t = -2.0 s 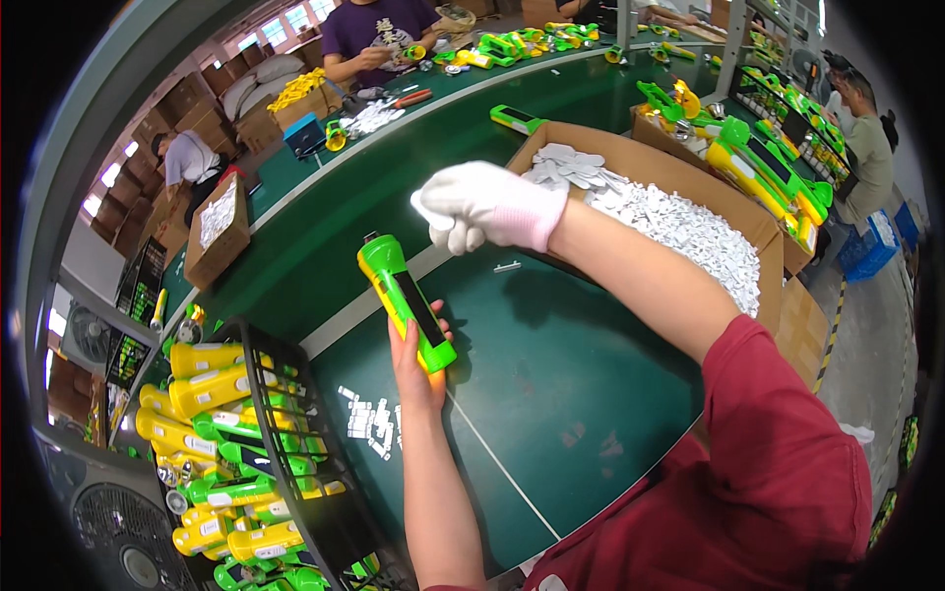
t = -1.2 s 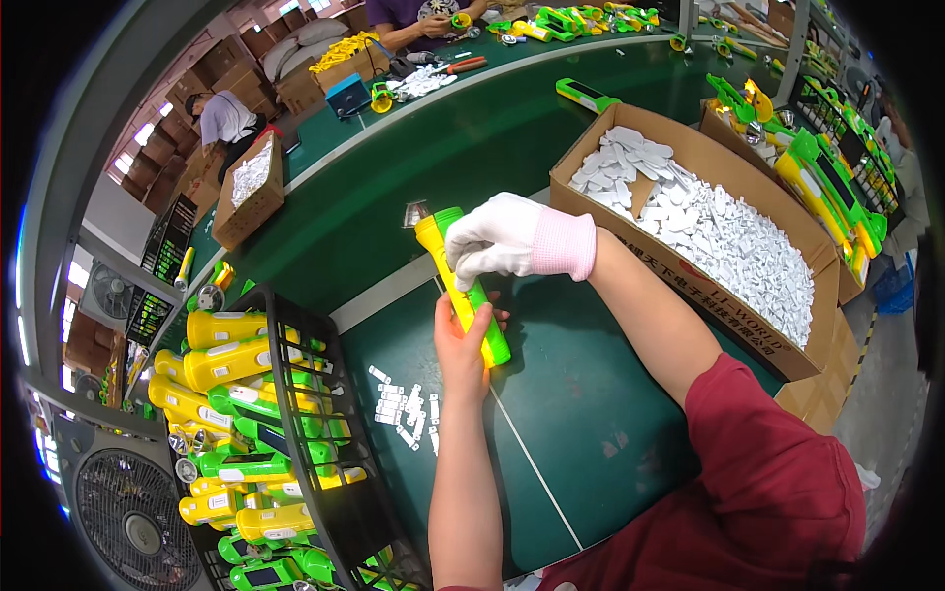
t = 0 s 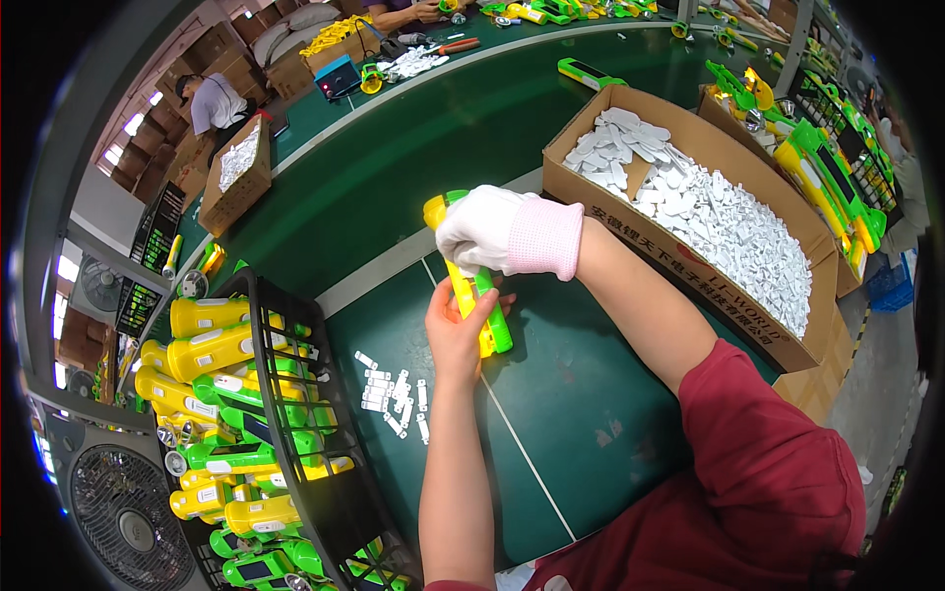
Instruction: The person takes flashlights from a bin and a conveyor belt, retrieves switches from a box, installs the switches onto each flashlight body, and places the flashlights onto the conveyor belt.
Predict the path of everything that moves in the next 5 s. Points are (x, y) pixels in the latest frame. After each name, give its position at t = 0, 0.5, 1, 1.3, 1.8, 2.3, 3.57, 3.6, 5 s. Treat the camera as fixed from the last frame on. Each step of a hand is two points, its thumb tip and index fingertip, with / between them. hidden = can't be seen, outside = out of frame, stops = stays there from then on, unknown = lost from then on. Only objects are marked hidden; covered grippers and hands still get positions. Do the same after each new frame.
green and yellow flashlight: (471, 281) (456, 292) (470, 296) (462, 298) (439, 285) (455, 295) (421, 279) (423, 279) (432, 285)
white oval plastic cover: (467, 267) (446, 263) (464, 275) (452, 281) hidden hidden hidden hidden hidden
left hand: (492, 291)/(478, 270) (456, 289)/(457, 278) (462, 287)/(480, 285) (459, 286)/(470, 277) (494, 304)/(430, 285) (502, 301)/(439, 287) (491, 305)/(414, 284) (491, 306)/(416, 285) (445, 282)/(448, 275)
right hand: (465, 257)/(461, 251) (447, 263)/(413, 211) (441, 231)/(444, 226) (420, 253)/(419, 213) (424, 304)/(410, 245) (408, 260)/(412, 245) (393, 316)/(394, 242) (401, 322)/(392, 253) (519, 267)/(524, 257)

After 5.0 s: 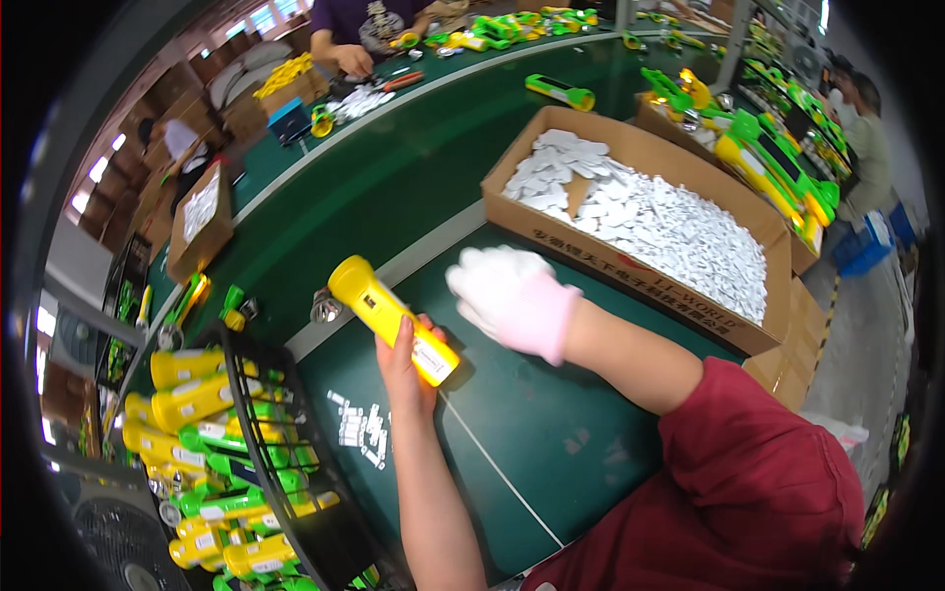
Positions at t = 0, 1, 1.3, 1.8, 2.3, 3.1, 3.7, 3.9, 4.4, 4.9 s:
green and yellow flashlight: (393, 321) (383, 320) (384, 317) (422, 311) (410, 306) (423, 307) stops
small white switch: hidden hidden (677, 222) (457, 343) (391, 281) (406, 280) hidden hidden hidden hidden
left hand: (403, 317)/(406, 309) (400, 319)/(397, 306) (397, 317)/(397, 301) (415, 321)/(411, 295) (412, 318)/(389, 297) (428, 318)/(400, 293) stops
right hand: (469, 295)/(473, 286) (687, 268)/(678, 258) (689, 237)/(682, 234) (477, 361)/(474, 345) (397, 282)/(394, 277) (403, 286)/(398, 246) (402, 283)/(400, 238) (394, 284)/(396, 240) (393, 279)/(393, 243) (395, 273)/(391, 244)

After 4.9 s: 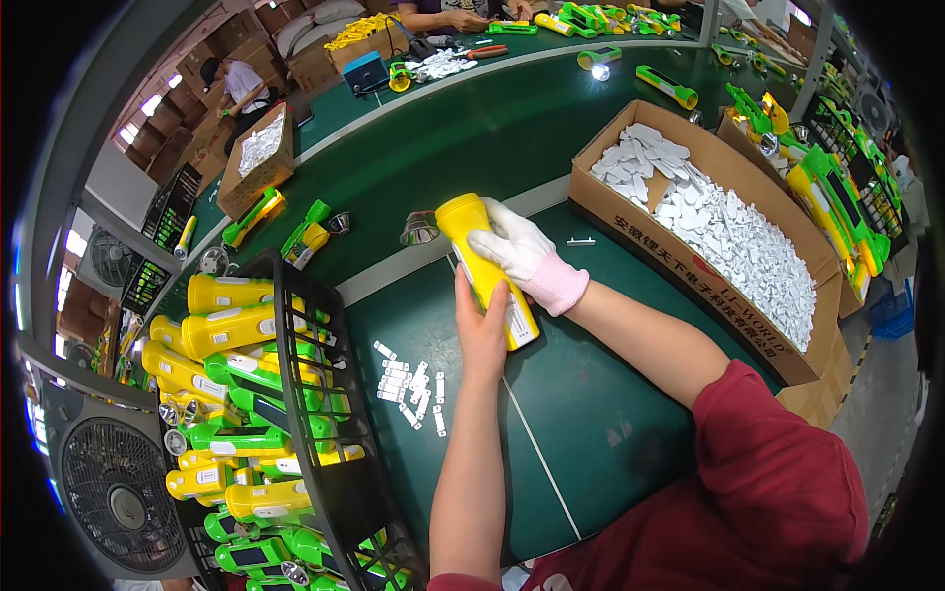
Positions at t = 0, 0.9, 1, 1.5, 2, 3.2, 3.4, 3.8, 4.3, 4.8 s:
green and yellow flashlight: (487, 272) (504, 252) (497, 211) (499, 134) stops
green and yellow flashlight: (307, 233) (307, 233) (307, 233) (307, 233) (300, 243) (457, 281) (471, 269) (464, 266) (433, 287) (432, 289)
left hand: (502, 281)/(473, 255) (486, 295)/(471, 254) (480, 297)/(449, 262) (496, 294)/(481, 268) (512, 289)/(473, 273) (435, 280)/(474, 260) (442, 275)/(482, 252) (455, 273)/(482, 261) (425, 283)/(438, 261) (422, 287)/(445, 260)
right hand: (471, 233)/(468, 204) (537, 297)/(558, 266) (520, 253)/(542, 234) (379, 185)/(386, 156) (331, 256)/(310, 231) (472, 297)/(469, 255) (472, 285)/(491, 247) (470, 272)/(486, 235) (461, 313)/(448, 251) (463, 316)/(446, 258)

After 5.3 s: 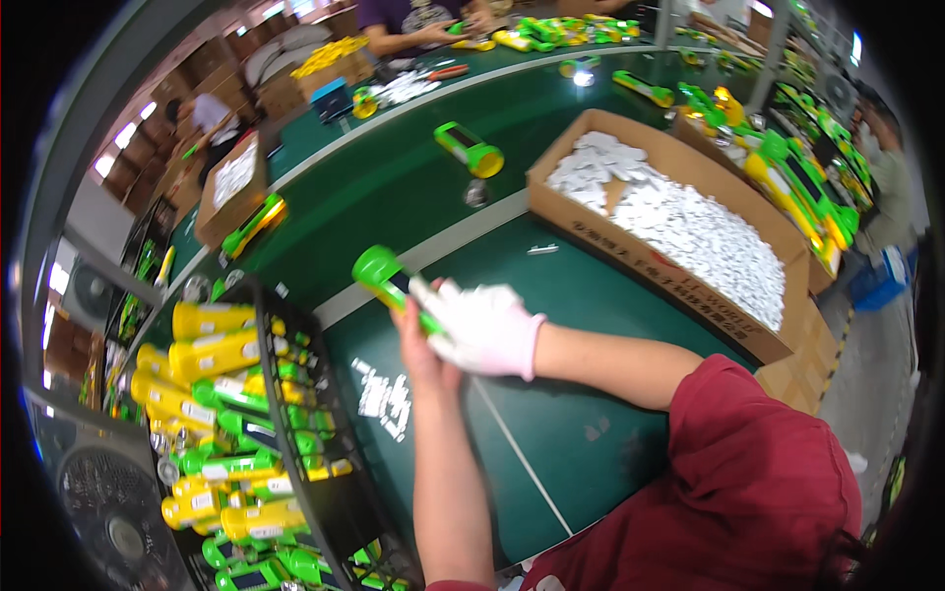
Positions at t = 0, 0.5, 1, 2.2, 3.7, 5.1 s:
green and yellow flashlight: (406, 298) (424, 294) (434, 294) (452, 290) (467, 301) (467, 305)
white oval plastic cover: hidden hidden hidden (470, 265) (463, 287) (451, 290)
left hand: (408, 300)/(405, 281) (400, 299)/(430, 280) (409, 301)/(434, 274) (461, 297)/(430, 266) (456, 290)/(468, 282) (457, 300)/(459, 269)
right hand: (440, 337)/(423, 281) (616, 168)/(611, 163) (574, 158)/(586, 154) (463, 265)/(460, 268) (459, 259)/(458, 224) (451, 272)/(440, 236)

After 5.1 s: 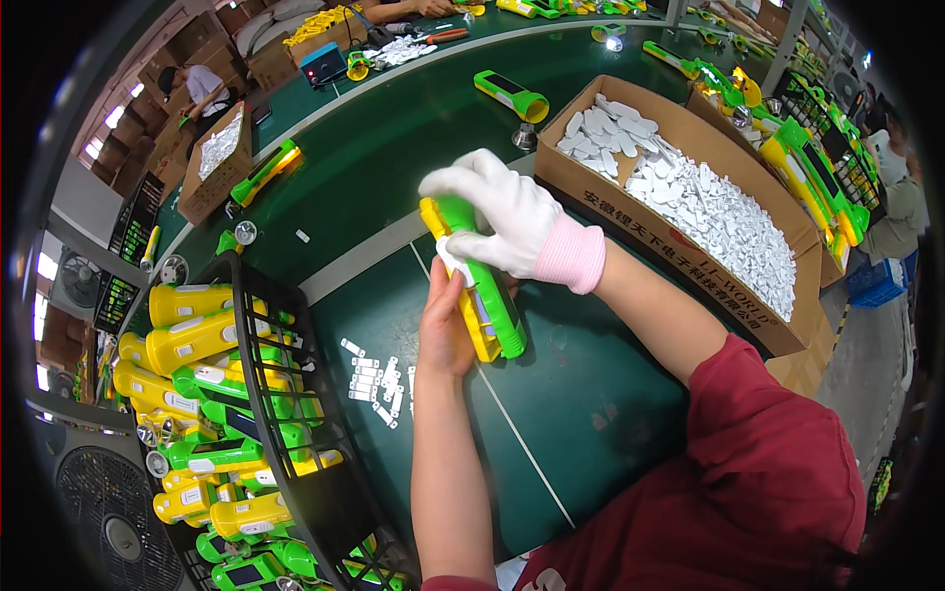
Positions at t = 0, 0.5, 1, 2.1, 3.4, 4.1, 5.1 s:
green and yellow flashlight: (472, 278) (470, 265) (467, 267) (423, 273) (484, 303) (452, 295) (415, 276)
small white rectangular switch piece: (303, 235) (303, 235) (303, 235) (303, 235) hidden (342, 275) (472, 264)
left hand: (461, 271)/(463, 237) (451, 269)/(455, 232) (443, 267)/(450, 239) (399, 270)/(420, 240) (453, 263)/(454, 244) (419, 260)/(443, 242) (398, 274)/(411, 247)
right hand: (456, 240)/(444, 199) (458, 256)/(457, 225) (460, 268)/(452, 230) (496, 234)/(502, 234) (345, 238)/(339, 235) (372, 256)/(370, 244) (488, 251)/(481, 244)

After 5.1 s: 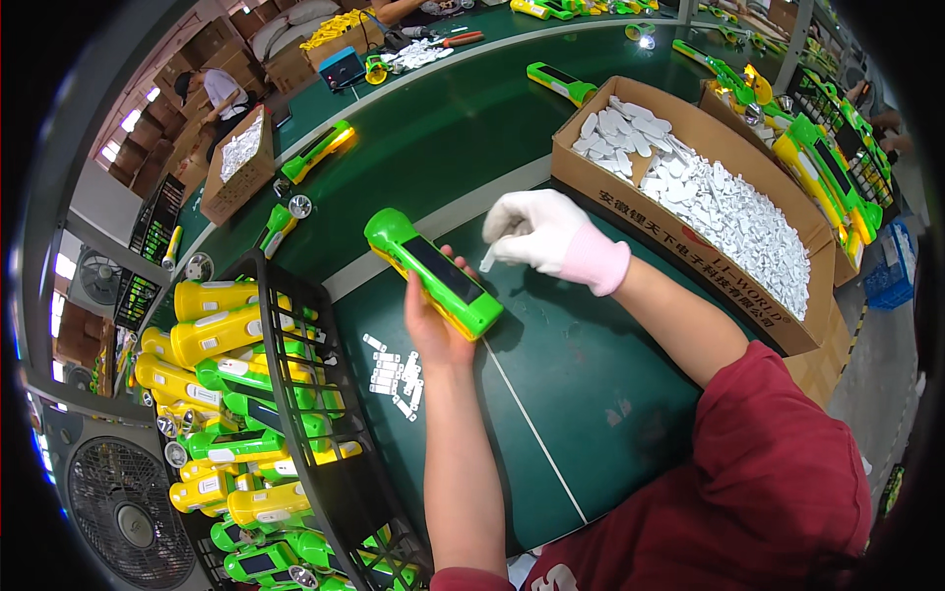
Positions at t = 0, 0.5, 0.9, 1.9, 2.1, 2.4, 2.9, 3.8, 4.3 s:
green and yellow flashlight: (433, 275) (420, 272) (415, 272) (406, 271) (405, 271) (407, 271) (412, 271) (428, 265) (425, 263)
small white rectangular switch piece: (487, 262) (487, 309) (471, 314) (468, 314) (466, 315) (468, 315) (474, 312) hidden hidden
left hand: (416, 272)/(429, 246) (409, 276)/(408, 241) unknown
right hand: (504, 250)/(496, 242) (505, 291)/(500, 280) (489, 294)/(489, 283) (490, 294)/(488, 286) (480, 298)/(479, 282) (478, 300)/(477, 279) (472, 312)/(476, 285) (456, 305)/(439, 254) (462, 301)/(447, 250)

